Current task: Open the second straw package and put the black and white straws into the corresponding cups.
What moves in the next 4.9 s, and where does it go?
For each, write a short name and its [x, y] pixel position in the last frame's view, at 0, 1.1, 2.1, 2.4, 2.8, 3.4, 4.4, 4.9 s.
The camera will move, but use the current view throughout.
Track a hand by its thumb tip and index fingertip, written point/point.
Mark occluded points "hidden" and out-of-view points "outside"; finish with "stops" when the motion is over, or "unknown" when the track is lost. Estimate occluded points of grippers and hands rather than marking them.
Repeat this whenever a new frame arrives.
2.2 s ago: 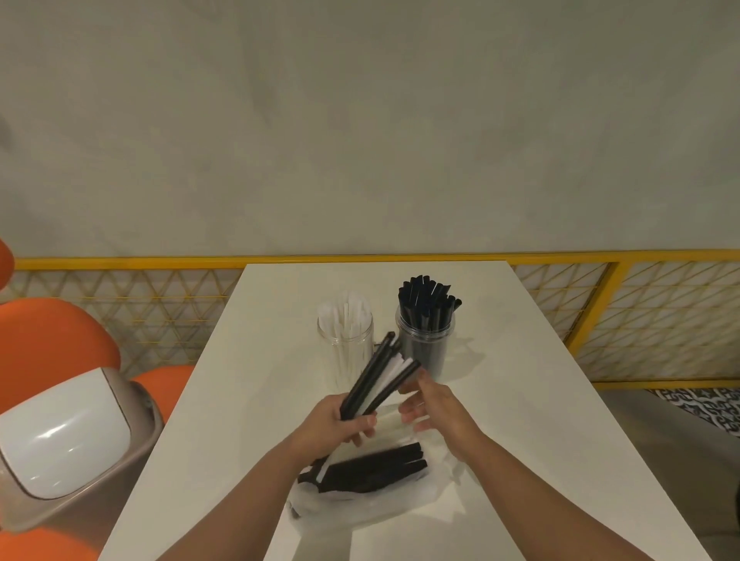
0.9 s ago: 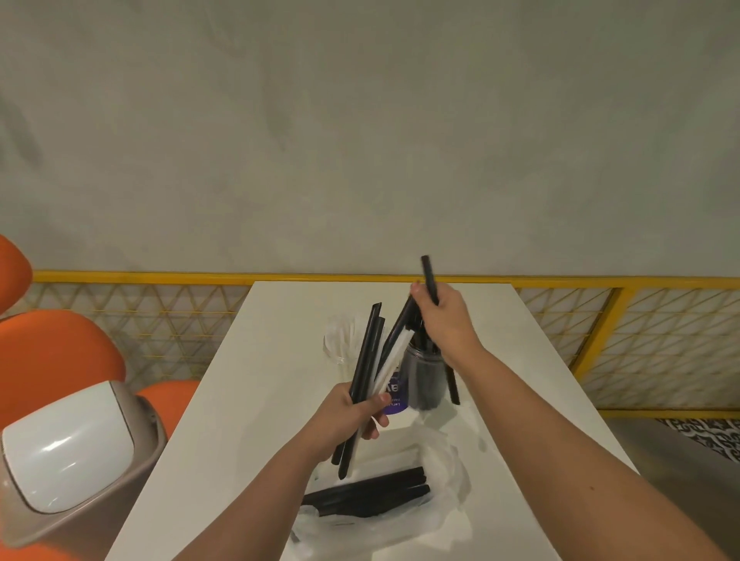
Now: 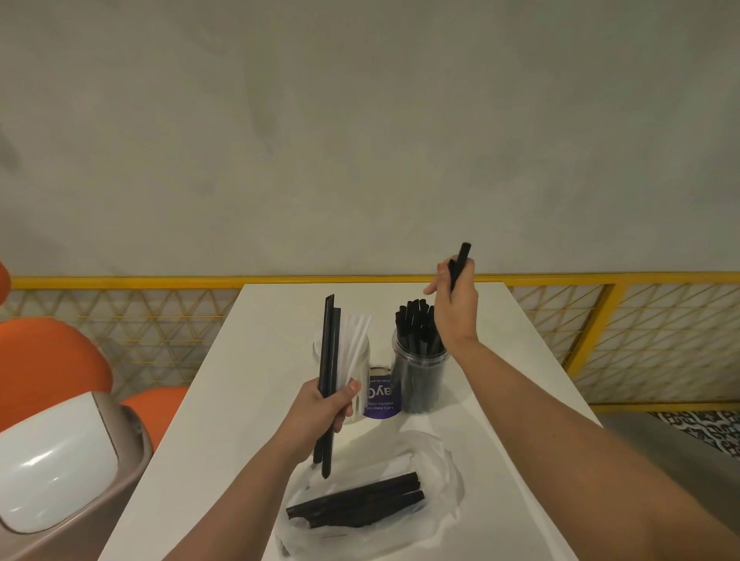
bunch of black and white straws: [331, 385] [332, 386] [289, 375] [291, 371] [318, 363] [449, 301] hidden hidden
bunch of white straws: [349, 364] [350, 362] [363, 280] [338, 347] hidden hidden hidden hidden
left hand: [360, 379]/[353, 400] [361, 372]/[367, 378] [310, 366]/[323, 368] [310, 362]/[323, 365] [338, 356]/[355, 359] [413, 367]/[397, 333] [435, 348]/[410, 298] [419, 335]/[399, 286]
right hand: [445, 263]/[442, 265] [341, 333]/[337, 346] [365, 250]/[354, 255] [334, 318]/[340, 316] [316, 310]/[332, 283] [448, 272]/[437, 279] [413, 349]/[435, 304] [415, 307]/[423, 281]

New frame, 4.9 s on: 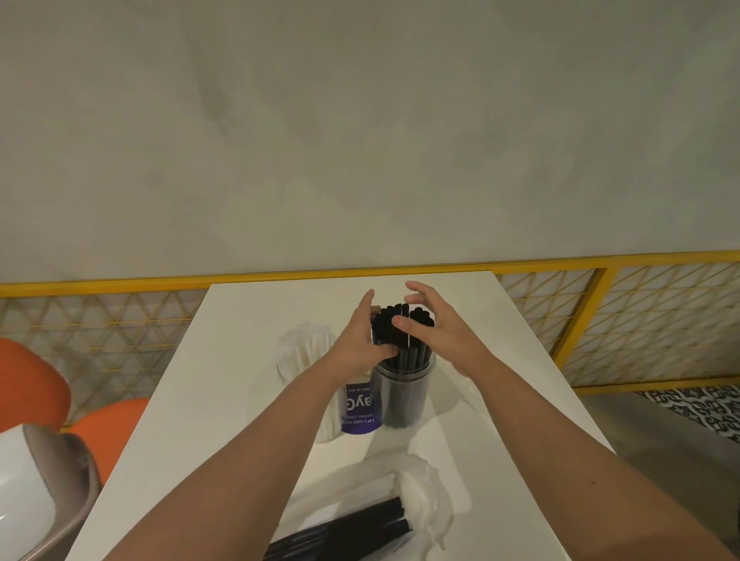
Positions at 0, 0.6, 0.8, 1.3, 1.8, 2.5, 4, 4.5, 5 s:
clear plastic straw bag: [368, 500] [368, 500] [368, 500] outside [350, 555] [345, 524] stops
bunch of black and white straws: [339, 530] [339, 530] [339, 530] [348, 524] [343, 510] [311, 425] [267, 397] [261, 394] [278, 400]
bunch of white straws: hidden hidden hidden hidden hidden [326, 406] [353, 278] [311, 364] hidden
left hand: [398, 346]/[375, 289] [348, 472]/[362, 470] [342, 527]/[341, 485] [339, 534]/[340, 506] [323, 527]/[323, 526] [333, 437]/[328, 456] [286, 392]/[295, 391] [274, 376]/[291, 389] [275, 365]/[288, 417]
right hand: [393, 315]/[401, 283] [363, 438]/[359, 443] [369, 526]/[358, 479] [366, 553]/[364, 462] [371, 458]/[370, 458] [341, 415]/[331, 420] [361, 253]/[352, 249] [309, 341]/[316, 324] [262, 331]/[274, 347]

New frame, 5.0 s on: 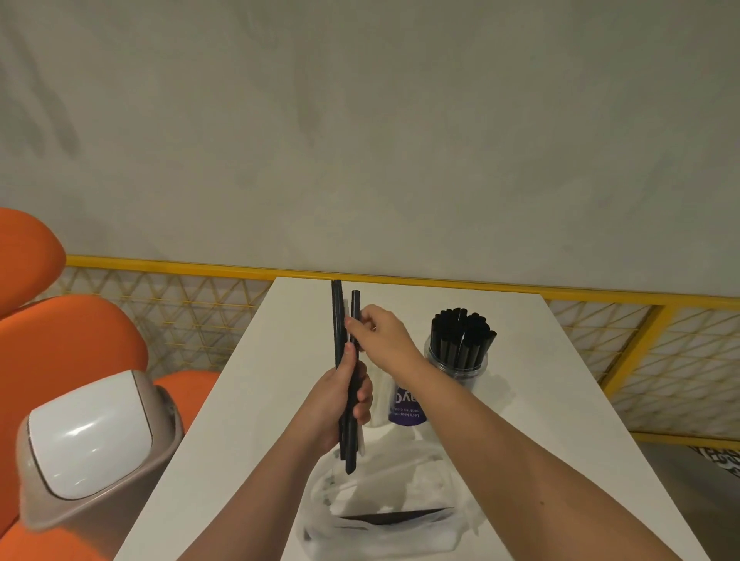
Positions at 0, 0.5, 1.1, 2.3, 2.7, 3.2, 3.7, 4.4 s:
bunch of black and white straws: [347, 376] [357, 370] [407, 353] [483, 274] [466, 327] hidden hidden hidden
pair of white straws: hidden hidden [377, 370] [358, 348] [360, 349] [370, 346] [412, 303] [380, 355]
left hand: [356, 341]/[364, 386] [375, 360]/[372, 377] [381, 347]/[392, 380] [361, 334]/[374, 353] [363, 334]/[376, 353] [372, 334]/[387, 352] [354, 346]/[354, 325] [358, 357]/[358, 334]
right hand: [345, 313]/[353, 327] [343, 313]/[361, 310] [402, 294]/[396, 299] [482, 238]/[479, 233] [459, 288]/[455, 288] [429, 291]/[434, 274] [417, 269]/[407, 276] [376, 333]/[383, 308]

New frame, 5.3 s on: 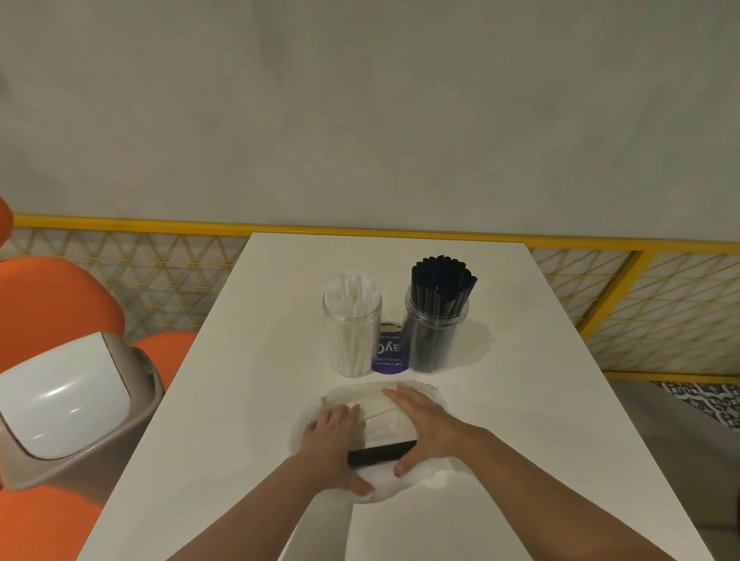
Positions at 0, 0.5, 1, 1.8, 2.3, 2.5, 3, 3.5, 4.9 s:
bunch of black and white straws: [376, 453] [366, 434] [355, 428] [356, 430] [362, 428] [357, 422] [337, 397] [327, 384] [331, 351]
bunch of white straws: hidden hidden hidden hidden hidden hidden hidden [343, 373] [358, 317]
left hand: [368, 486]/[357, 403] [353, 448]/[352, 432] [344, 455]/[348, 442] [372, 441]/[348, 443] [357, 451]/[357, 441] [356, 454]/[355, 439] [359, 436]/[351, 424] [359, 407]/[345, 406] [352, 328]/[357, 321]
right hand: [392, 470]/[385, 388] [403, 457]/[399, 390] [402, 435]/[401, 404] [395, 439]/[400, 414] [396, 425]/[391, 413] [395, 421]/[389, 404] [402, 410]/[404, 411] [374, 411]/[380, 387] [354, 295]/[351, 302]

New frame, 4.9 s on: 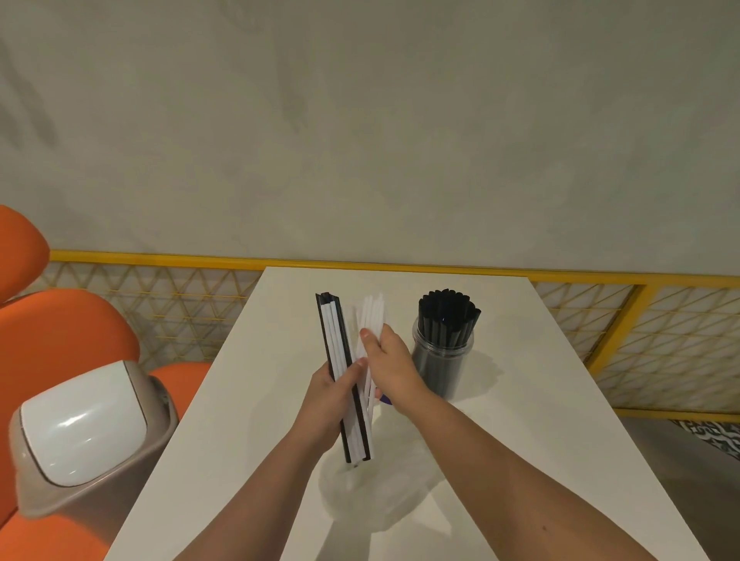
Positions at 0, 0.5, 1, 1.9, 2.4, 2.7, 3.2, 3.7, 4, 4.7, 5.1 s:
bunch of black and white straws: [345, 378] [338, 369] [310, 355] [315, 356] [344, 357] [361, 365] [364, 372] [352, 372] [355, 364] [353, 358] [356, 356]
bunch of white straws: [369, 347] [379, 349] [398, 278] hidden hidden hidden hidden hidden hidden hidden hidden
few black straws: hidden hidden hidden hidden [354, 356] [370, 360] [393, 317] [484, 222] [464, 267] [439, 317] hidden
bunch of white straws: hidden hidden hidden hidden hidden hidden [366, 372] [363, 362] [364, 357] stops
left hand: [363, 357]/[368, 350] [356, 352]/[362, 348] [329, 338]/[334, 341] [334, 337]/[339, 340] [365, 338]/[374, 347] [393, 354]/[385, 373] [403, 366]/[396, 375] [381, 358]/[372, 369] [382, 347]/[377, 359] [379, 338]/[376, 351] [381, 333]/[388, 347]
right hand: [365, 326]/[362, 332] [377, 317]/[372, 323] [404, 244]/[396, 249] [356, 280]/[364, 256] [342, 301]/[339, 304] [366, 291]/[359, 294] [402, 259]/[393, 267] [516, 168]/[504, 173] [472, 221]/[462, 224] [446, 300]/[437, 293] [361, 301]/[365, 296]

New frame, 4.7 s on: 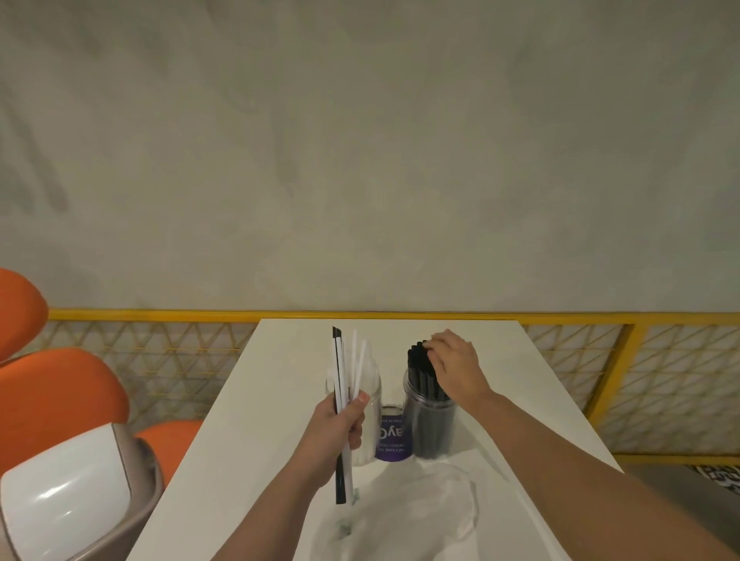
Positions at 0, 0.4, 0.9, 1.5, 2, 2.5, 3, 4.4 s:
bunch of black and white straws: [342, 414] [345, 412] [335, 415] [302, 413] [307, 415] [310, 412] [360, 381] [441, 354]
bunch of white straws: [350, 407] [352, 410] [345, 415] [383, 334] [364, 366] hidden hidden hidden
left hand: [368, 393]/[365, 406] [369, 388]/[376, 401] [353, 384]/[365, 404] [312, 386]/[323, 384] [319, 387]/[329, 385] [325, 383]/[333, 380] [376, 361]/[383, 362] [437, 394]/[419, 352]
right hand: [433, 350]/[425, 343] [348, 357]/[353, 350] [343, 366]/[338, 370] [389, 302]/[382, 304] [355, 340]/[357, 334] [345, 355]/[339, 330] [356, 316]/[352, 295] [443, 320]/[436, 303]

